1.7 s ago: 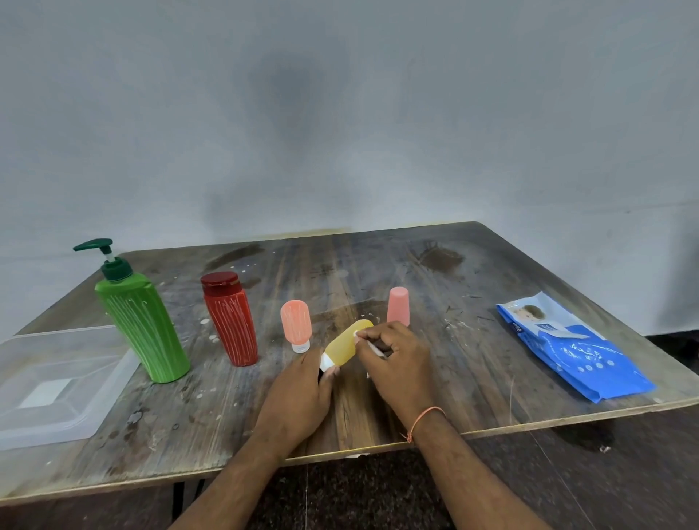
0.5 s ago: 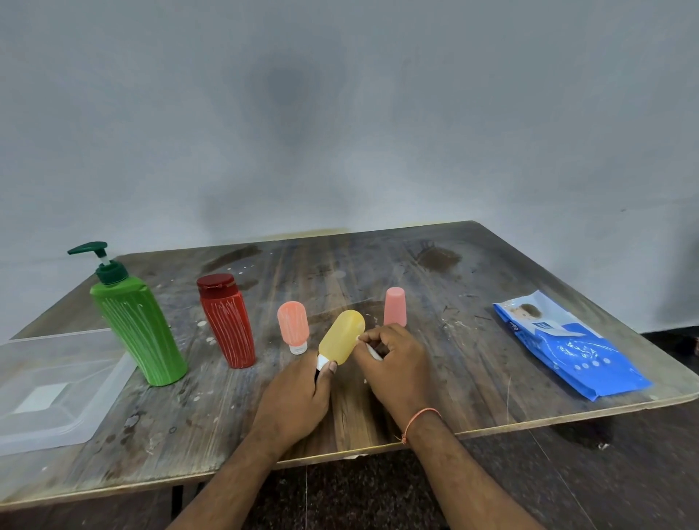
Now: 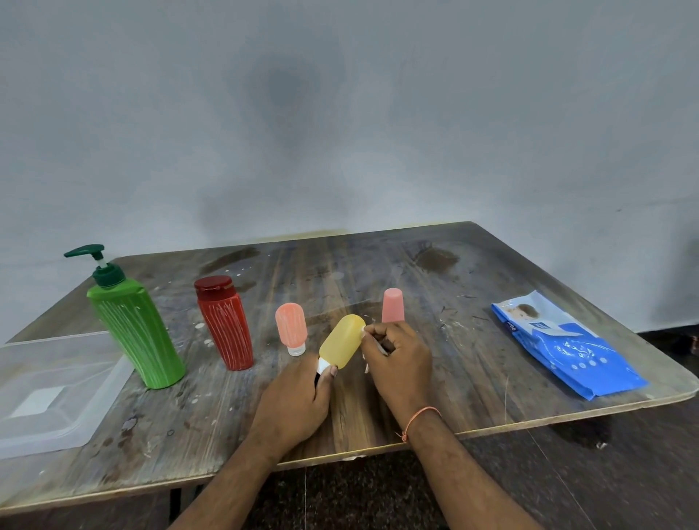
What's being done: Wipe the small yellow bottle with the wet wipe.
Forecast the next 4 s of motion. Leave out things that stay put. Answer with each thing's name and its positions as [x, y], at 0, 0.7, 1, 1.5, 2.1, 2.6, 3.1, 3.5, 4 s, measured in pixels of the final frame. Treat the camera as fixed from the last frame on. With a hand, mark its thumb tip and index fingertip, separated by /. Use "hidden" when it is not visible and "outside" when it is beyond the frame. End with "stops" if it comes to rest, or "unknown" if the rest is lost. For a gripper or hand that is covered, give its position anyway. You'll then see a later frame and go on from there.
small yellow bottle: [341, 343] [343, 346] [345, 348] [329, 332] [332, 337] [324, 331] [331, 337] [331, 338] [332, 332]
white wet wipe: [378, 344] [383, 342] [384, 341] [349, 365] [367, 337] [347, 369] [362, 346] [350, 369] [359, 374]
left hand: [332, 365]/[323, 374] [334, 369]/[327, 367] [335, 369]/[326, 367] [323, 358]/[320, 372] [322, 359]/[323, 378] [317, 353]/[320, 380] [321, 357]/[324, 381] [321, 358]/[326, 383] [328, 357]/[327, 372]
right hand: [367, 337]/[366, 336] [371, 332]/[371, 331] [373, 332]/[373, 329] [336, 361]/[331, 350] [359, 336]/[359, 324] [332, 365]/[333, 360] [353, 341]/[353, 336] [346, 350]/[347, 341] [353, 360]/[352, 351]

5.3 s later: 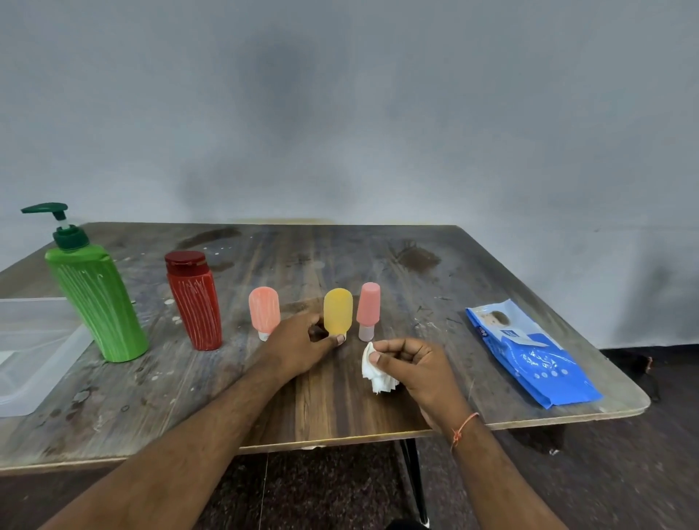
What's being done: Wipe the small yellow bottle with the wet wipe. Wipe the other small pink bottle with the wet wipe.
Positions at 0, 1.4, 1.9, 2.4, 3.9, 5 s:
small salmon-pink oval bottle: [264, 313] [264, 313] [268, 318] [270, 322] [289, 329] [290, 330]
white wet wipe: [378, 370] [368, 383] [360, 377] [315, 342] [318, 349] [314, 352]
left hand: [343, 336]/[336, 324] [286, 349]/[248, 323] [283, 343]/[266, 320] [285, 352]/[272, 324] [292, 358]/[293, 346] [292, 359]/[282, 366]
right hand: [373, 357]/[373, 348] [361, 371]/[361, 364] [355, 362]/[353, 357] [307, 335]/[307, 332] [303, 345]/[306, 340] [301, 348]/[302, 343]

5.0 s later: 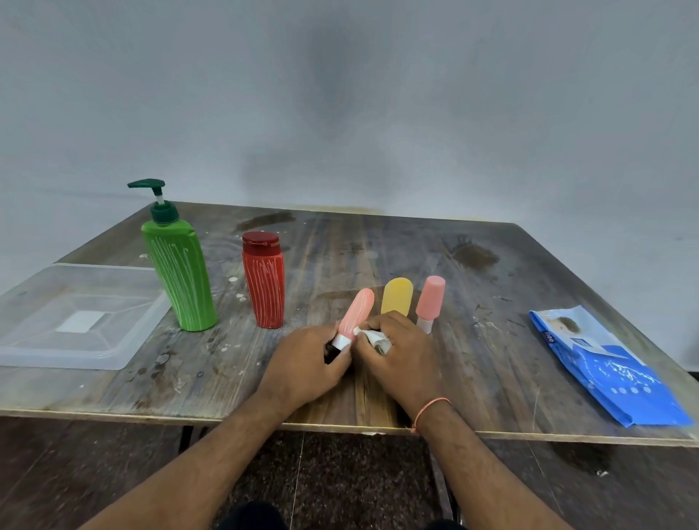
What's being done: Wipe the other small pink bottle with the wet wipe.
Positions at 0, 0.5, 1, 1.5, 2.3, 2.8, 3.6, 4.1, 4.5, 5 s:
left hand: [355, 345]/[343, 350] [351, 343]/[343, 335] [351, 343]/[342, 326] [351, 344]/[346, 330] [352, 344]/[344, 322] [353, 343]/[344, 321] [353, 343]/[344, 333] [351, 344]/[345, 333] [351, 345]/[345, 327] [351, 345]/[348, 340]

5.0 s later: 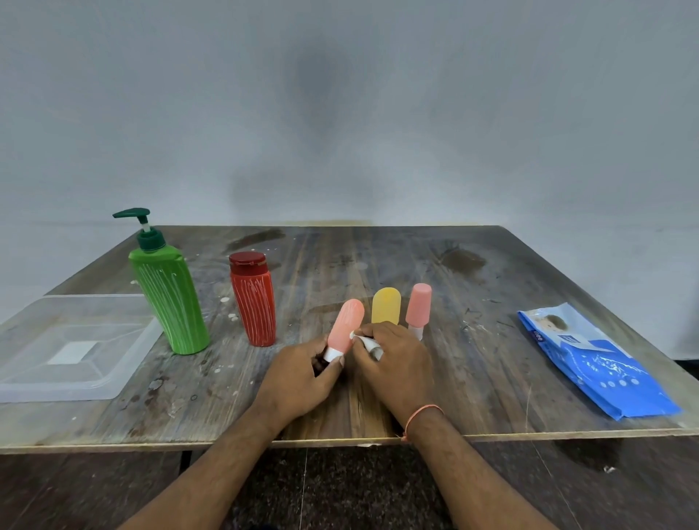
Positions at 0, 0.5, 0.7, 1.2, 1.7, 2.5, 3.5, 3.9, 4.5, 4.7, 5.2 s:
right hand: [361, 338]/[358, 334] [358, 341]/[356, 335] [362, 339]/[361, 335] [359, 341]/[358, 336] [357, 345]/[358, 343] [350, 351]/[354, 347] [367, 335]/[367, 329] stops

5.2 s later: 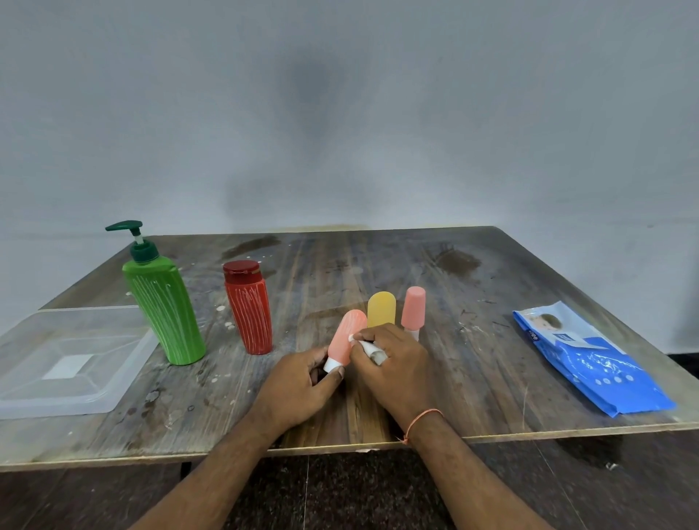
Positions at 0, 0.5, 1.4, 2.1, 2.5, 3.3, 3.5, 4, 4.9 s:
white wet wipe: [371, 351] [375, 348] [370, 352] [369, 355] [374, 351] [381, 345] [381, 344] [384, 344] [387, 337]
left hand: [343, 367]/[341, 362] [344, 369]/[337, 371] [344, 368]/[337, 363] [343, 369]/[337, 359] [343, 369]/[336, 349] [343, 369]/[334, 340] stops
right hand: [361, 344]/[359, 339] [365, 341]/[365, 340] [362, 344]/[359, 343] [361, 348]/[359, 344] [364, 345]/[364, 342] [370, 339]/[370, 338] [369, 339]/[368, 333] [371, 337]/[372, 335] [376, 329]/[377, 325]

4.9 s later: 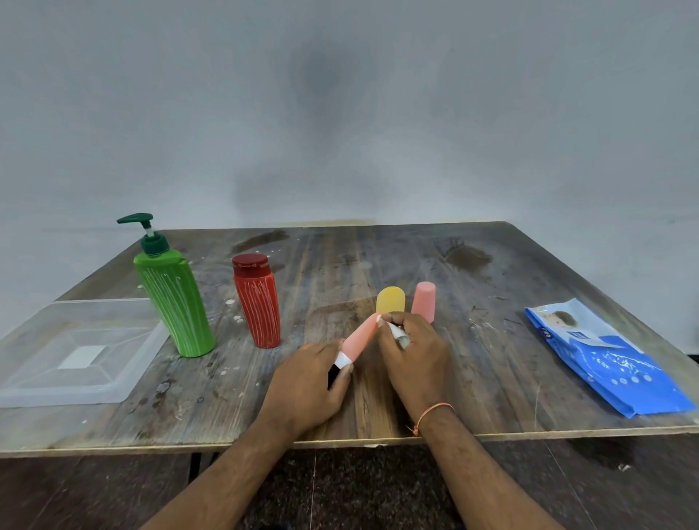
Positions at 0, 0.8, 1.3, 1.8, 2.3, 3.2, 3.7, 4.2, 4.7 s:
small salmon-pink oval bottle: [358, 340] [356, 334] [356, 334] [357, 337] [351, 328] [351, 328] [349, 326] [347, 325] [338, 312]
white wet wipe: [396, 332] [396, 331] [389, 341] [393, 335] [379, 342] [389, 333] [386, 333] [375, 348] [378, 348]
left hand: [351, 365]/[344, 334] [348, 362]/[346, 353] [349, 360]/[350, 349] [351, 362]/[350, 351] [343, 354]/[347, 350] [344, 352]/[346, 364] [342, 352]/[344, 359] [343, 349]/[336, 328] [332, 337]/[323, 312]
right hand: [385, 325]/[386, 321] [385, 325]/[385, 319] [376, 335]/[375, 330] [380, 329]/[379, 326] [366, 336]/[365, 330] [375, 326]/[376, 323] [373, 327]/[373, 321] [364, 346]/[365, 335] [366, 351]/[369, 338]

